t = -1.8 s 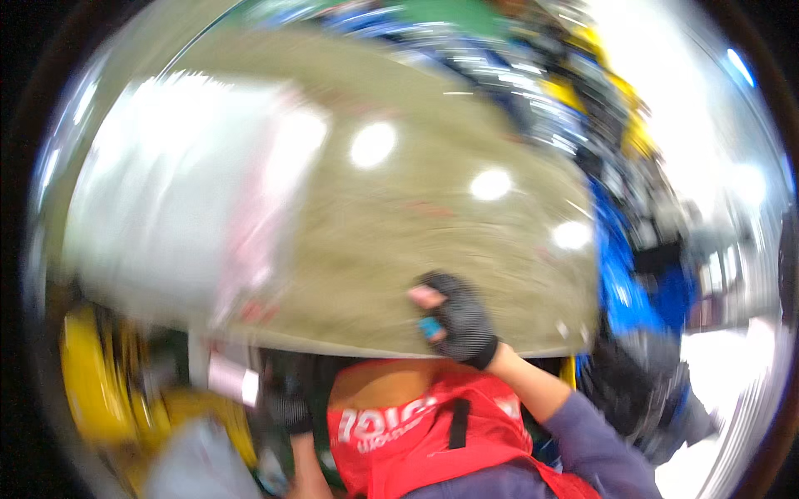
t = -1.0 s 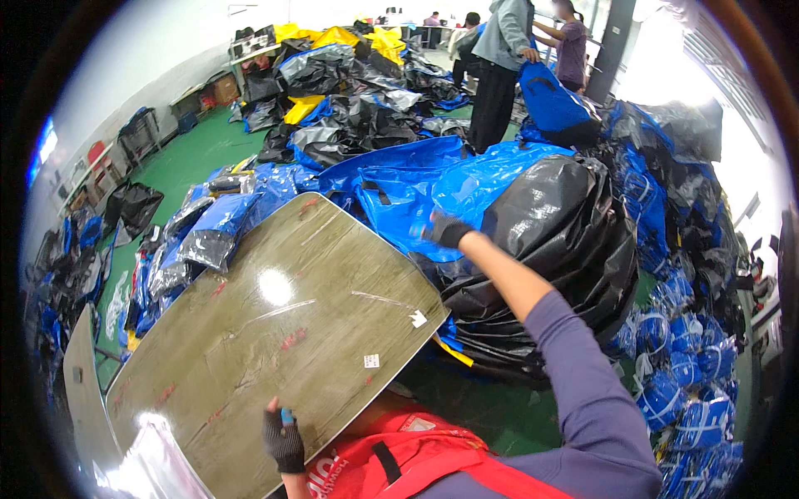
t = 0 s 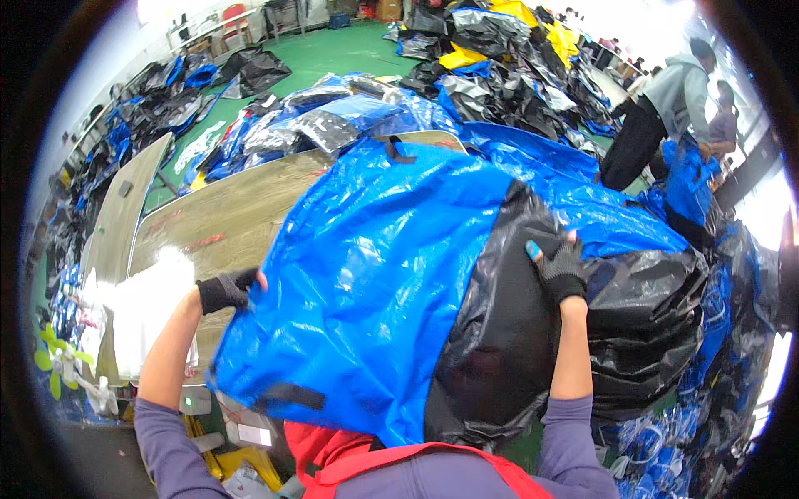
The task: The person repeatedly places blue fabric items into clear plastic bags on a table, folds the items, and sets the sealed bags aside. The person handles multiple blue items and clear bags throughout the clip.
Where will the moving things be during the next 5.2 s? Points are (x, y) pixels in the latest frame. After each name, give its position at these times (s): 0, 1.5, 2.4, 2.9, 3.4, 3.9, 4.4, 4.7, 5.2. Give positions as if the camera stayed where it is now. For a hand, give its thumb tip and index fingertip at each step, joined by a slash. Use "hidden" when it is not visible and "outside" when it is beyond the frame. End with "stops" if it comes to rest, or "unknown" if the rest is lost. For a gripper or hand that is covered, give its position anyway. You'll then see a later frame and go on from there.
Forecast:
blue and black tarp bag: (399, 293) (320, 305) (350, 294) (343, 297) (311, 262) (327, 283) (349, 292) (354, 298) (372, 308)
left hand: (248, 312)/(261, 290) (452, 271)/(454, 245) (412, 300)/(416, 281) (228, 247)/(205, 246) (277, 247)/(257, 217) (364, 249)/(367, 220) (231, 276)/(225, 254) (282, 247)/(270, 222) (356, 275)/(351, 240)
right hand: (529, 243)/(574, 230) (535, 230)/(539, 227) (451, 234)/(447, 204) (415, 316)/(404, 266) (383, 223)/(377, 173) (385, 206)/(380, 191) (391, 238)/(383, 216) (393, 256)/(392, 215) (495, 398)/(445, 347)

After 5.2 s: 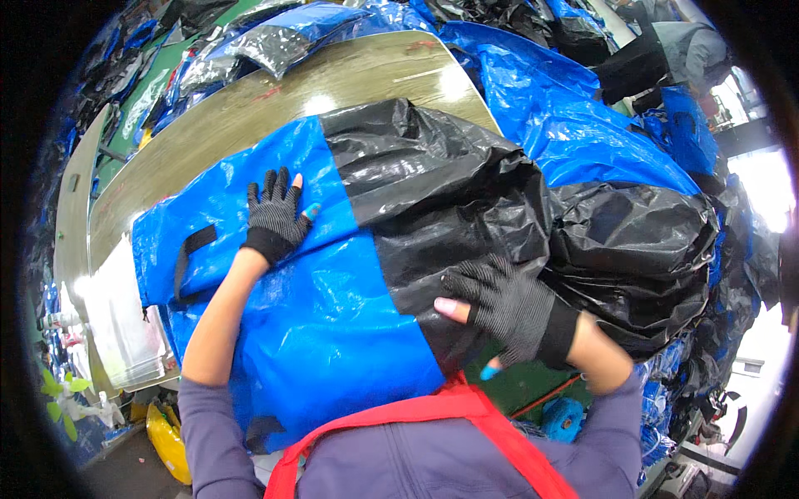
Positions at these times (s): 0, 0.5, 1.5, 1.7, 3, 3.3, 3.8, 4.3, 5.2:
blue and black tarp bag: (343, 262) (326, 227) (314, 243) (317, 244) (320, 234) (314, 246) (324, 250) (349, 242) (300, 273)
left hand: (320, 217)/(308, 176) (370, 263)/(387, 240) (186, 352)/(180, 344) (181, 328)/(154, 313) (314, 297)/(320, 265) (170, 349)/(163, 334) (178, 313)/(164, 324) (376, 251)/(360, 201) (379, 313)/(394, 267)
right hand: (498, 360)/(438, 305) (393, 207)/(400, 196) (446, 202)/(451, 186) (425, 204)/(434, 190) (386, 159)/(398, 152) (408, 165)/(428, 152) (430, 170)/(440, 169) (449, 197)/(442, 164) (359, 282)/(342, 239)

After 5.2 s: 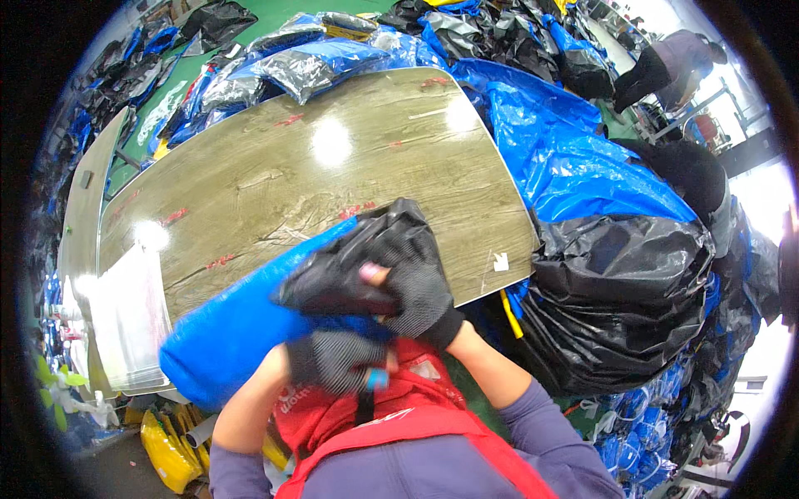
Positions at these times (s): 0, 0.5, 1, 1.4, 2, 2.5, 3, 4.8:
blue and black tarp bag: (312, 299) (300, 313) (298, 327) (304, 310) (355, 278) (334, 280) (340, 320) (346, 369)
left hand: (385, 341)/(400, 298) (339, 316)/(329, 268) (218, 389)/(221, 376) (245, 321)/(234, 283) (387, 263)/(384, 222) (324, 285)/(297, 247) (324, 263)/(333, 238) (313, 321)/(297, 284)
right hand: (367, 312)/(354, 271) (326, 263)/(345, 210) (277, 317)/(265, 285) (335, 334)/(321, 316) (329, 361)/(316, 340) (364, 277)/(358, 247) (386, 337)/(371, 317) (363, 335)/(355, 294)

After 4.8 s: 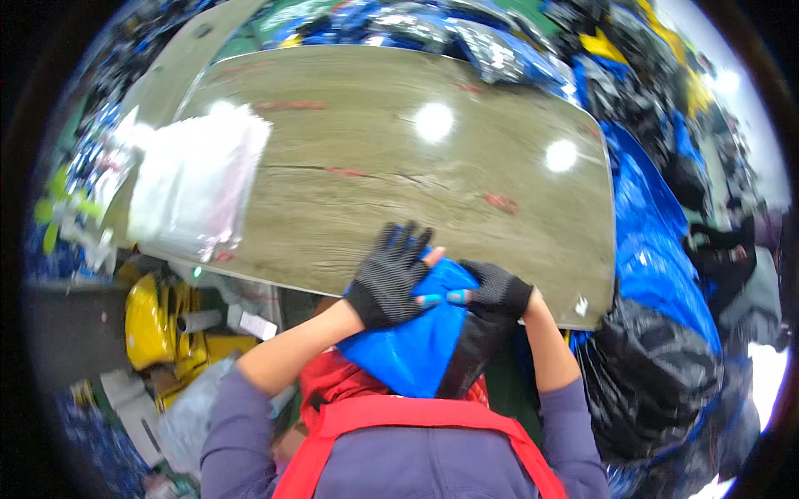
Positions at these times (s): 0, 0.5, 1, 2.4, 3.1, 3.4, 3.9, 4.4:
blue and black tarp bag: (424, 334) (447, 301) (469, 290) (375, 316) (381, 328) (417, 332) (424, 324) (414, 319)
clear plastic bag: (200, 181) (195, 182) (192, 178) (392, 185) (405, 219) (439, 221) (403, 250) (378, 277)
left hand: (423, 275)/(426, 233) (212, 181)/(211, 175) (216, 168)/(214, 164) (348, 282)/(344, 248) (351, 322)/(340, 281) (368, 328)/(356, 307) (363, 300)/(361, 293) (372, 313)/(376, 284)
right hand: (460, 310)/(457, 270) (502, 318)/(491, 276) (521, 309)/(516, 269) (443, 267)/(438, 272) (426, 325)/(430, 297) (459, 345)/(460, 328) (487, 299)/(484, 285) (481, 347)/(482, 309)

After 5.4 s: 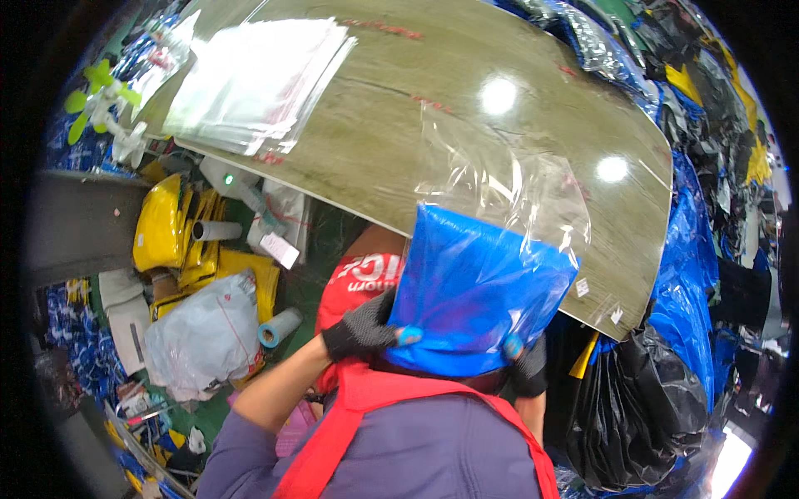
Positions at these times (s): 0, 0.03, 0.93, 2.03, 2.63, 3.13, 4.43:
blue and black tarp bag: (474, 296) (479, 297) (453, 291) (447, 284) (451, 288) (449, 277) (464, 272)
clear plastic bag: (493, 225) (496, 229) (483, 224) (457, 248) (458, 266) (455, 262) (459, 291)
left hand: (431, 331)/(425, 289) (423, 336)/(420, 292) (405, 266)/(403, 235) (391, 270)/(399, 253) (406, 279)/(403, 244) (380, 273)/(384, 252) (441, 227)/(437, 207)
right hand: (505, 323)/(517, 295) (503, 331)/(514, 302) (492, 337)/(499, 289) (511, 309)/(504, 282) (516, 295)/(501, 272) (523, 303)/(507, 273) (496, 261)/(512, 192)

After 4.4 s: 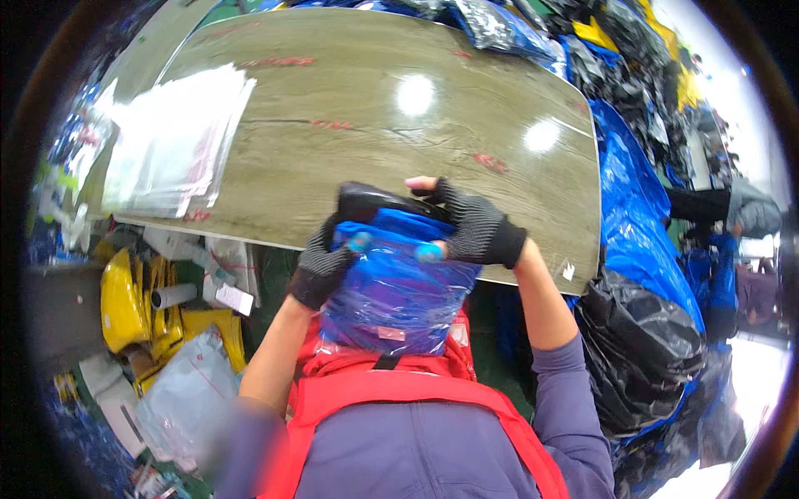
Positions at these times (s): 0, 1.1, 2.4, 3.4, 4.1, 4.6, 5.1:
blue and black tarp bag: (397, 274) (367, 278) (386, 290) (433, 236) (395, 275) (391, 265) (390, 275)
clear plastic bag: (397, 293) (364, 287) (387, 284) (436, 226) (396, 257) (393, 258) (392, 268)
left hand: (364, 239)/(359, 220) (297, 218)/(295, 229) (319, 184)/(320, 185) (402, 166)/(385, 123) (337, 128)/(354, 132) (321, 129)/(339, 132) (299, 230)/(317, 222)
right hand: (421, 256)/(422, 186) (452, 246)/(451, 236) (463, 201)/(460, 199) (523, 211)/(509, 173) (437, 143)/(429, 127) (553, 54)/(560, 55) (492, 251)/(475, 227)

